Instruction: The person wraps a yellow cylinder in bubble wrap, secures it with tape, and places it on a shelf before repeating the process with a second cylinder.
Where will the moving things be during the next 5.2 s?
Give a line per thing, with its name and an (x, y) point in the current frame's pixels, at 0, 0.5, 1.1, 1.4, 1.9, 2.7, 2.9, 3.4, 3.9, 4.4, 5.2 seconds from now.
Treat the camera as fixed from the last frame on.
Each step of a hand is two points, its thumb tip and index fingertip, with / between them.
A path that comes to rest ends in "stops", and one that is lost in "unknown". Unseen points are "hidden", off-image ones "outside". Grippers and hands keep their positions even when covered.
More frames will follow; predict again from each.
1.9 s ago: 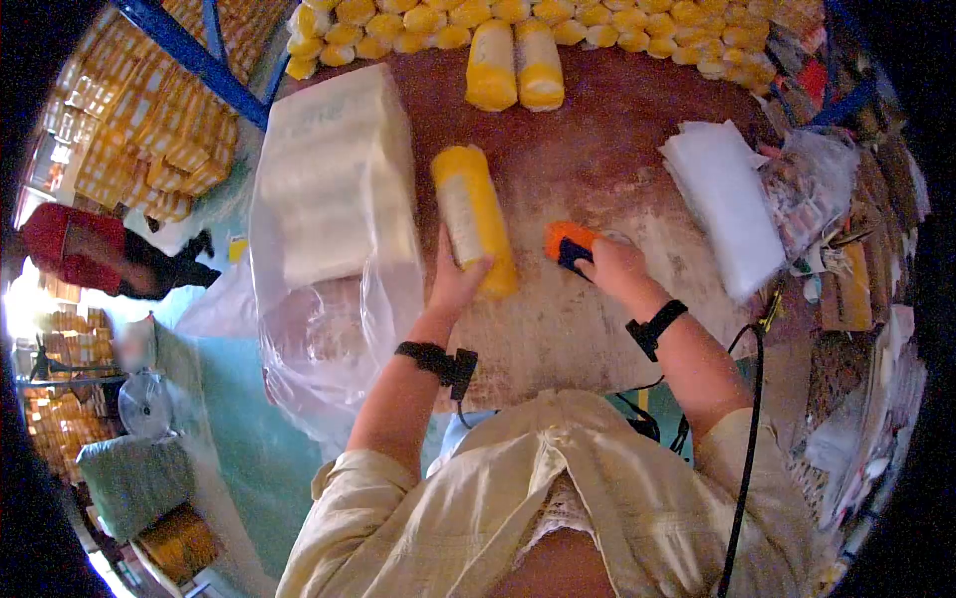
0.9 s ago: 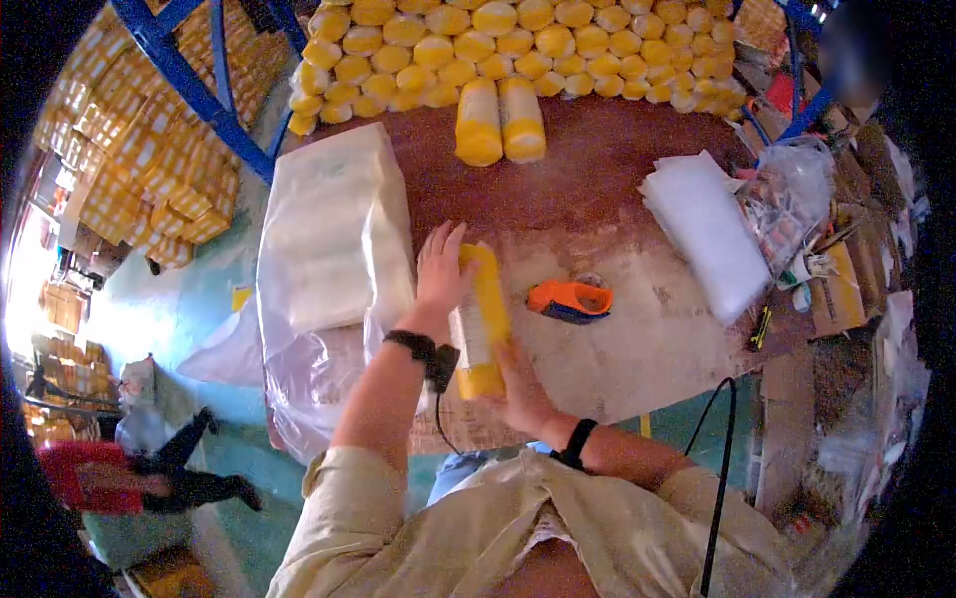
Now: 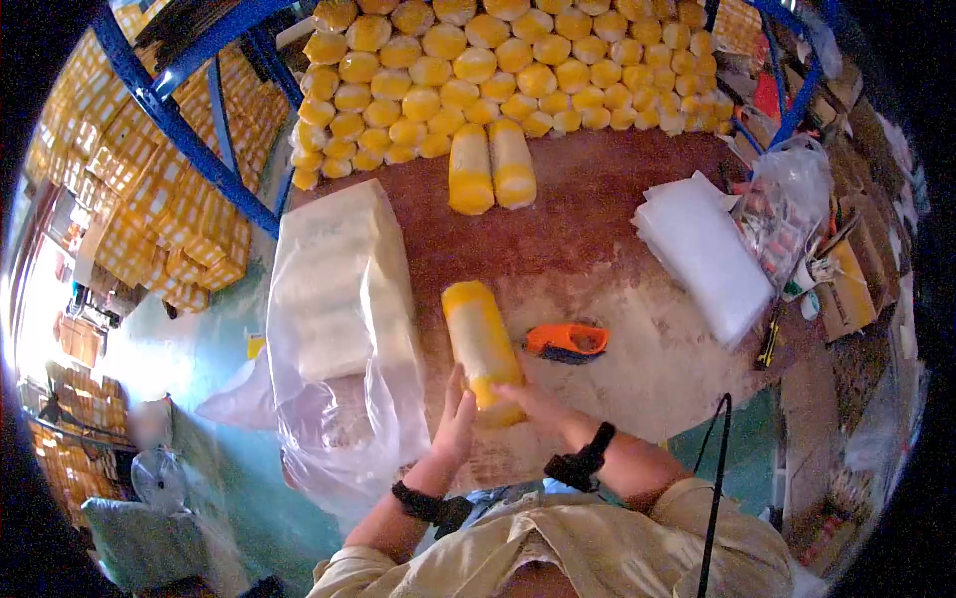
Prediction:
yellow-taped wrapped cylinder: (482, 351) (570, 189) (546, 158) stops
left hand: (467, 388)/(463, 371) (471, 407)/(459, 376) stops
right hand: (494, 389)/(493, 363) (589, 205)/(590, 191) (543, 172)/(551, 143) (459, 219)/(444, 208) (485, 201)/(465, 192) (571, 204)/(579, 173) (647, 281)/(643, 259) (771, 408)/(762, 403) (769, 364)/(770, 353) (730, 292)/(729, 293) (737, 303)/(737, 302)

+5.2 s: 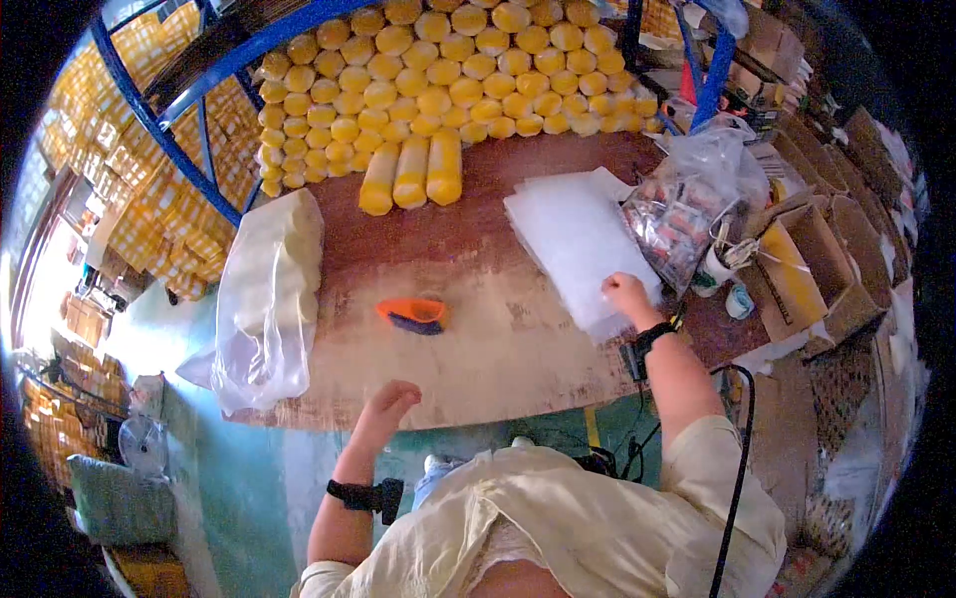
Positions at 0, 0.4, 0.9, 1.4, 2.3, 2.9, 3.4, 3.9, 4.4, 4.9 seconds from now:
clear bubble wrap bag: (580, 248) (583, 252) (641, 222) (408, 355) (257, 475) (242, 529) (258, 553) (233, 527) (213, 462) (156, 416)
pale cream cylinder roll: hidden hidden hidden hidden hidden hidden hidden (246, 344) (268, 319) (215, 274)
left hand: (408, 398)/(414, 394) (405, 399)/(412, 397) (354, 437)/(360, 436) (381, 412)/(376, 387) (246, 496)/(245, 493) (241, 537)/(240, 535) (250, 555)/(249, 556) (221, 535)/(220, 534) (180, 461)/(181, 462) (109, 394)/(111, 393)
right hand: (602, 288)/(607, 288) (601, 298)/(611, 282) (635, 247)/(633, 247) (373, 402)/(364, 391) (238, 361)/(243, 360) (278, 337)/(267, 320) (269, 366)/(263, 354) (253, 355)/(255, 346) (271, 336)/(277, 320) (226, 282)/(212, 273)

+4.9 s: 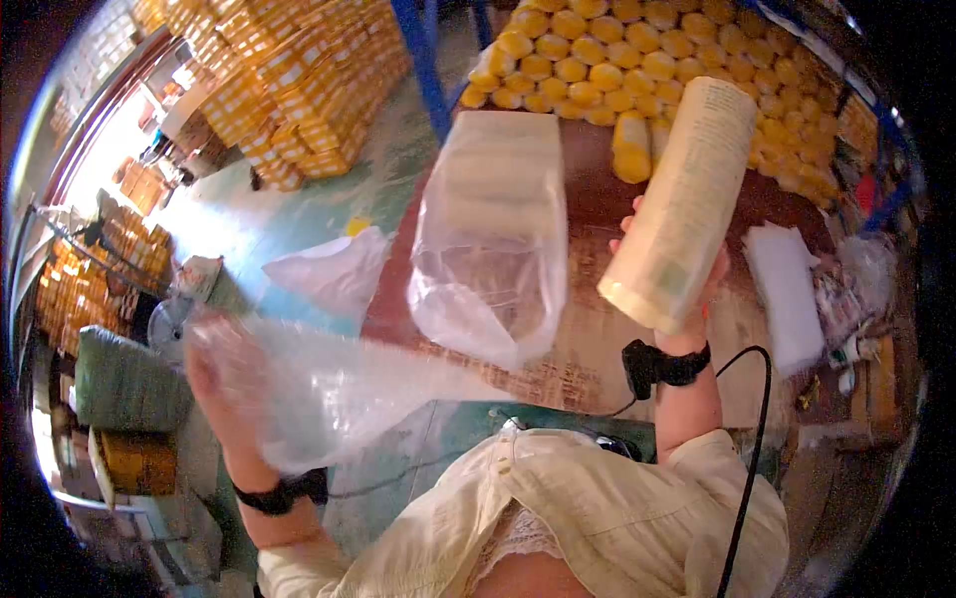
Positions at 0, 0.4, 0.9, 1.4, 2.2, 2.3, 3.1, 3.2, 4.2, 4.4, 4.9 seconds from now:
clear bubble wrap bag: (358, 392) (653, 322) (663, 212) (627, 285) (608, 307) (606, 310) (636, 358) (662, 373) (655, 368) (653, 367) (672, 358)
pale cream cylinder roll: (680, 205) (803, 352) (776, 377) (660, 406) (603, 363) (600, 367) (629, 364) (649, 370) (655, 370) (653, 367) (672, 358)
left hand: (247, 342)/(249, 335) (621, 258)/(626, 251) (642, 255)/(638, 250) (619, 321)/(608, 325) (595, 353)/(599, 354) (592, 356)/(601, 361) (582, 341)/(593, 289) (609, 340)/(639, 291) (621, 362)/(623, 345) (616, 347)/(615, 339) (655, 373)/(670, 341)
right hand: (735, 240)/(653, 195) (829, 388)/(782, 350) (799, 406)/(768, 386) (679, 427)/(663, 399) (616, 378)/(616, 383) (648, 346)/(654, 354) (685, 349)/(702, 358) (702, 365)/(720, 366) (697, 377)/(697, 358) (698, 361)/(698, 354) (699, 357)/(699, 353)

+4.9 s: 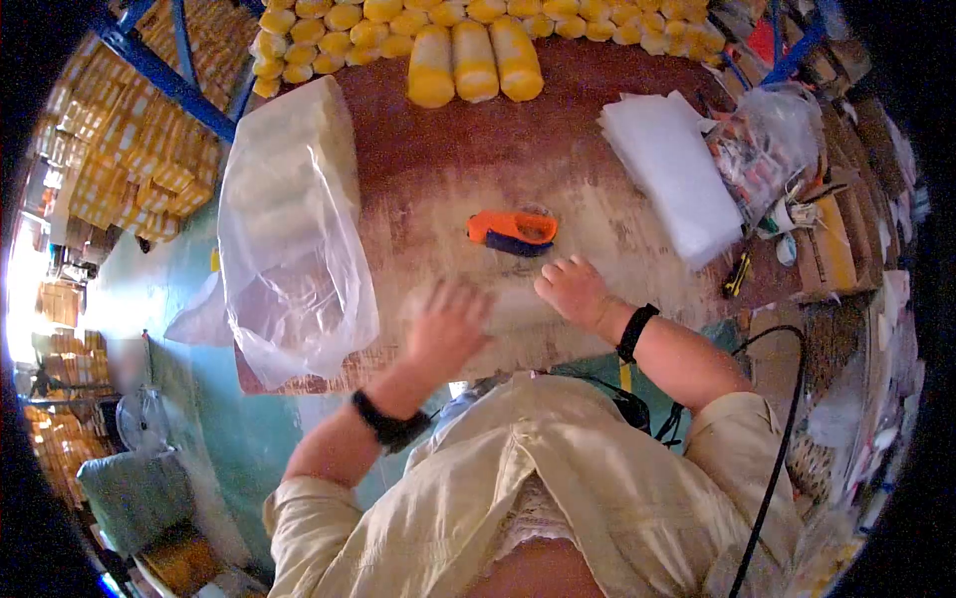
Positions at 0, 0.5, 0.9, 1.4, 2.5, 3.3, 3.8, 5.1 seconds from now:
orange and blue tape dispenser: (512, 230) (512, 230) (507, 222) (596, 277) (564, 267) (554, 208) (554, 174) (461, 272)
clear bubble wrap bag: (505, 308) (515, 306) (496, 305) (498, 291) (501, 187) (507, 142) (496, 126) (487, 217)
pale cream cylinder roll: (505, 308) (512, 306) (496, 305) (498, 291) (498, 187) (505, 142) (493, 126) (485, 219)
left hand: (484, 335)/(488, 294) (521, 331)/(551, 310) (520, 337)/(549, 312) (518, 300)/(542, 280) (512, 211)/(527, 167) (500, 156)/(522, 122) (496, 134)/(526, 110) (459, 302)/(437, 268)
right hand: (548, 293)/(548, 286) (571, 285)/(571, 270) (518, 239)/(523, 224) (610, 281)/(603, 289) (565, 272)/(557, 276) (554, 207)/(547, 218) (554, 170)/(546, 181) (474, 274)/(477, 281)

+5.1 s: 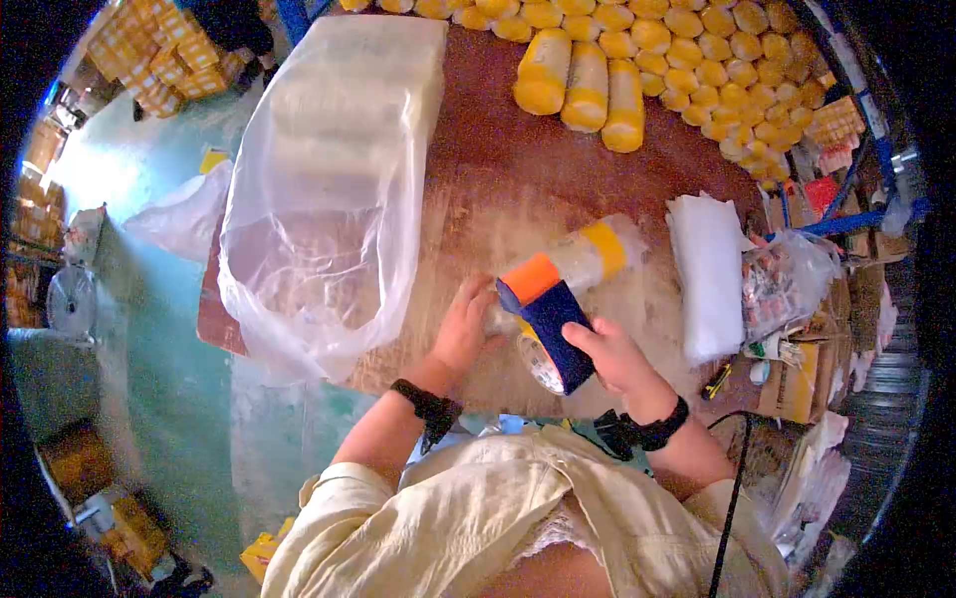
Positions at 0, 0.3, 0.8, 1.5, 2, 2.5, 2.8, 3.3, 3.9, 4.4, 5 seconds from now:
orange and blue tape dispenser: (545, 323) (542, 351) (534, 332) (663, 402) (660, 390) (635, 370) (628, 326) (624, 335) (576, 314) (556, 309) (639, 310)
clear bubble wrap bag: (568, 265) (556, 264) (568, 256) (656, 332) (636, 307) (617, 283) (593, 251) (557, 232) (561, 218) (534, 222) (535, 222)
pale cream cylinder roll: (565, 266) (554, 266) (568, 258) (654, 334) (633, 311) (614, 288) (590, 256) (556, 235) (558, 223) (532, 225) (532, 225)
left hand: (501, 335)/(496, 295) (497, 326)/(490, 280) (518, 256)/(524, 217) (664, 330)/(682, 281) (632, 325)/(638, 330) (642, 330)/(646, 326) (593, 270)/(587, 271) (548, 251)/(552, 251) (544, 278)/(552, 220) (506, 266)/(511, 195) (546, 234)/(540, 177)
right hand: (562, 332)/(551, 334) (551, 361)/(543, 362) (540, 346)/(535, 344) (665, 410)/(661, 408) (662, 402)/(657, 402) (641, 378)/(641, 372) (632, 343)/(616, 331) (631, 342)/(627, 340) (561, 312)/(569, 310) (533, 298)/(541, 296) (629, 325)/(642, 314)

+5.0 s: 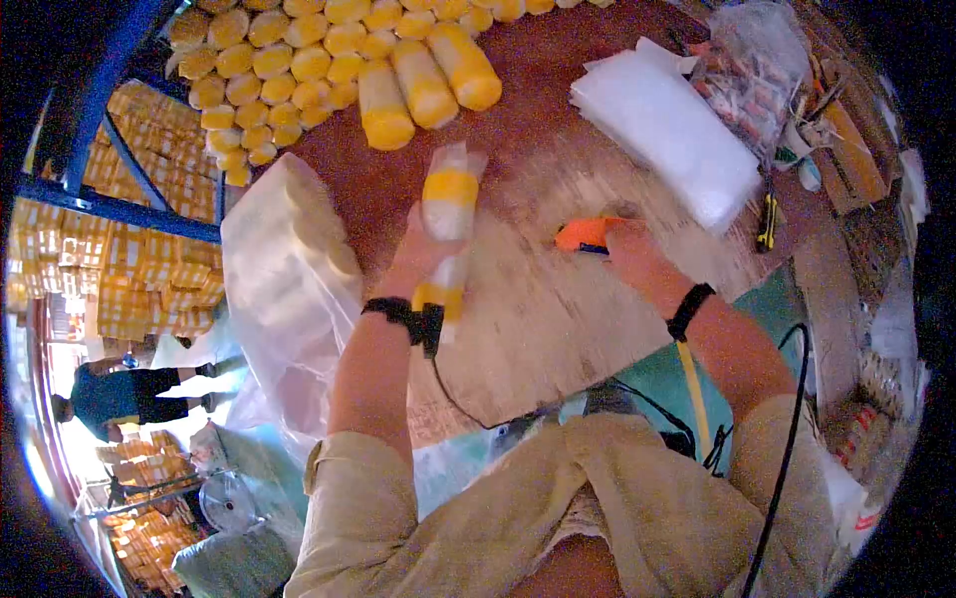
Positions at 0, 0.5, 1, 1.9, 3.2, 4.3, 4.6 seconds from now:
orange and blue tape dispenser: (593, 236) (591, 242) (591, 242) (591, 242) (549, 288) (576, 358) (597, 367)
clear bubble wrap bag: (447, 239) (437, 285) (444, 299) (452, 341) (497, 325) (482, 332) (473, 301)
pale cream cylinder roll: (447, 244) (442, 295) (448, 308) (452, 341) (497, 325) (482, 332) (473, 301)
left hand: (460, 242)/(424, 201) (475, 348)/(422, 277) (482, 307)/(397, 256) (441, 342)/(409, 307) (512, 367)/(477, 328) (507, 368)/(470, 335) (494, 348)/(456, 286)
right hand: (602, 254)/(607, 233) (432, 291)/(438, 222) (427, 258)/(420, 229) (441, 337)/(439, 324) (580, 314)/(569, 281) (594, 367)/(587, 361) (619, 377)/(604, 371)

